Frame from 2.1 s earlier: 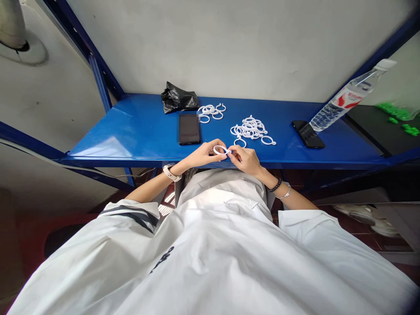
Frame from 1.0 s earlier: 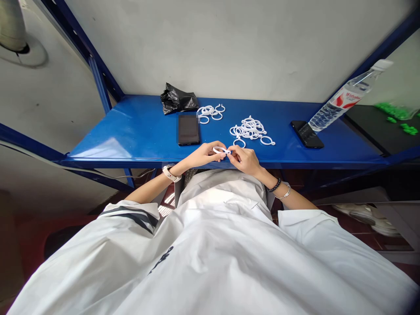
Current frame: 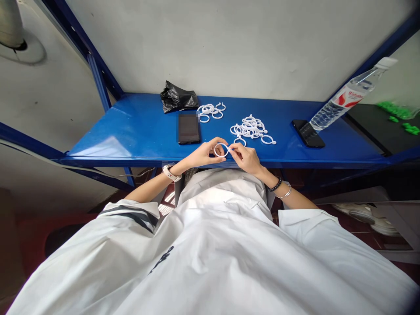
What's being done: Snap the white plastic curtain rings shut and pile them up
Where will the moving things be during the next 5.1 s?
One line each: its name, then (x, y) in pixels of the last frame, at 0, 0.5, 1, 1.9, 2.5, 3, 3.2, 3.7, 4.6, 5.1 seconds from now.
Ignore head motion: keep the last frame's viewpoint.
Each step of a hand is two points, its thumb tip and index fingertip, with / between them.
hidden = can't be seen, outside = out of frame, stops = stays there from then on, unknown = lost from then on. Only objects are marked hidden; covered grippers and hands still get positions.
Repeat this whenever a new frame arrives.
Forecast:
right hand: (229, 151)/(228, 149) (229, 152)/(227, 150) (228, 153)/(227, 151) (228, 154)/(229, 154) (227, 155)/(229, 156) (226, 156)/(228, 156) (226, 156)/(229, 156) (227, 155)/(228, 156) (228, 156)/(231, 159) (228, 155)/(232, 160)

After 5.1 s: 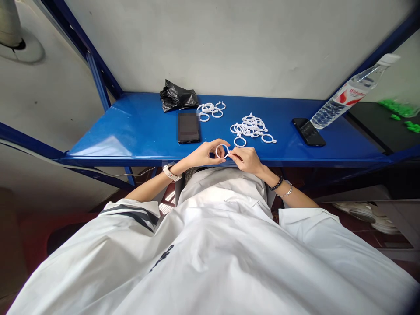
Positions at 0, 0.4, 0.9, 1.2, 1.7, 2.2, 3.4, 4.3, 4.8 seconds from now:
white plastic curtain ring: (222, 151) (222, 152) (222, 154) (222, 152) (221, 151) (222, 149) (240, 137) hidden hidden
white plastic curtain ring: (204, 117) (204, 117) (204, 117) (204, 117) (204, 117) (204, 117) (209, 119) (224, 151) (221, 151)
left hand: (228, 161)/(231, 148) (229, 162)/(230, 149) (229, 166)/(227, 151) (229, 164)/(228, 150) (229, 159)/(230, 147) (229, 157)/(231, 143) (223, 132)/(217, 128) (225, 157)/(220, 159) (226, 158)/(227, 144)
right hand: (228, 154)/(232, 159) (229, 154)/(232, 159) (228, 154)/(232, 158) (228, 155)/(230, 157) (228, 154)/(230, 156) (230, 151)/(231, 152) (244, 138)/(243, 137) (233, 148)/(231, 144) (229, 152)/(228, 152)

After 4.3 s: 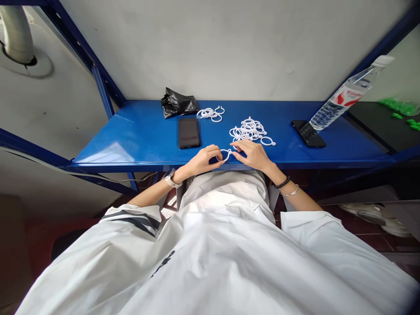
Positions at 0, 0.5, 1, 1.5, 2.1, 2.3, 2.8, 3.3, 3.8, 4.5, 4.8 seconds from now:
left hand: (225, 161)/(220, 163) (225, 161)/(226, 148) (226, 161)/(226, 146) (227, 160)/(226, 150) (227, 161)/(226, 148) stops
right hand: (233, 152)/(231, 148) (228, 155)/(228, 156) (228, 156)/(229, 154) (227, 157)/(228, 156) (228, 156)/(228, 156) (228, 156)/(228, 156) (229, 157)/(228, 157) (229, 156)/(231, 158) (228, 157)/(229, 156) (230, 155)/(229, 153) (231, 154)/(229, 152)

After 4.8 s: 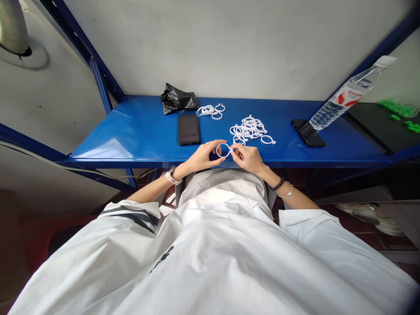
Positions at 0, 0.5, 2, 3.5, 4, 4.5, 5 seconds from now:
left hand: (226, 159)/(228, 144) (226, 158)/(228, 144) (229, 166)/(222, 152) stops
right hand: (231, 151)/(230, 150) (231, 151)/(230, 151) (231, 153)/(231, 154) (231, 153)/(232, 156) stops

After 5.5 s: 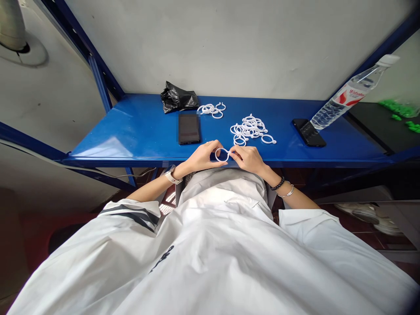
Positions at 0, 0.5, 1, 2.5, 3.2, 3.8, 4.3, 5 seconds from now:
white plastic curtain ring: (222, 155) (222, 155) (222, 155) (222, 155) (222, 156) (224, 150) (240, 141) (240, 141)
left hand: (229, 163)/(221, 153) (229, 164)/(221, 153) (229, 163)/(223, 153) (228, 162)/(221, 154) (228, 162)/(221, 155) (227, 158)/(227, 142) (226, 147)/(228, 142) (225, 127)/(223, 127)
right hand: (229, 153)/(230, 154) (229, 153)/(226, 152) (230, 154)/(228, 154) (230, 154)/(230, 156) (230, 155)/(230, 156) (232, 150)/(231, 150) (244, 140)/(244, 140) (243, 140)/(243, 141)

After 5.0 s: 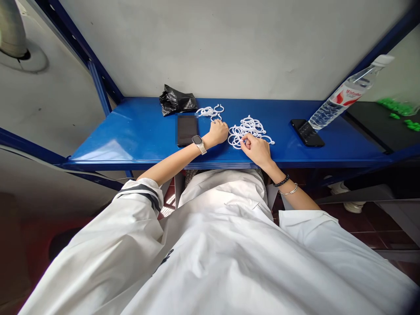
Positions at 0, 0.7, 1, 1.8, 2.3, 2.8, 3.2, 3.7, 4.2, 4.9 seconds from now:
white plastic curtain ring: (216, 118) (214, 130) (213, 136) (219, 147) (217, 147) (217, 149) (221, 153) (224, 155) (226, 156) (228, 157)
small bunch of white curtain rings: (205, 112) (208, 119) (209, 123) (212, 133) (212, 134) (212, 136) (213, 138) stops
left hand: (223, 128)/(221, 128) (221, 142)/(220, 140) (221, 149)/(219, 149) (219, 151)/(224, 151) (221, 152)/(219, 154) (223, 152)/(218, 156) (226, 157)/(221, 160) (225, 156)/(223, 158) (224, 157)/(225, 157) (224, 157)/(226, 155)
right hand: (242, 142)/(241, 142) (243, 141)/(243, 142) (243, 141)/(243, 142) (238, 144)/(234, 139) (231, 151)/(228, 145) (232, 150)/(227, 143) (228, 157)/(221, 154) (226, 162)/(223, 157) (225, 163)/(227, 161) (225, 164)/(228, 163)

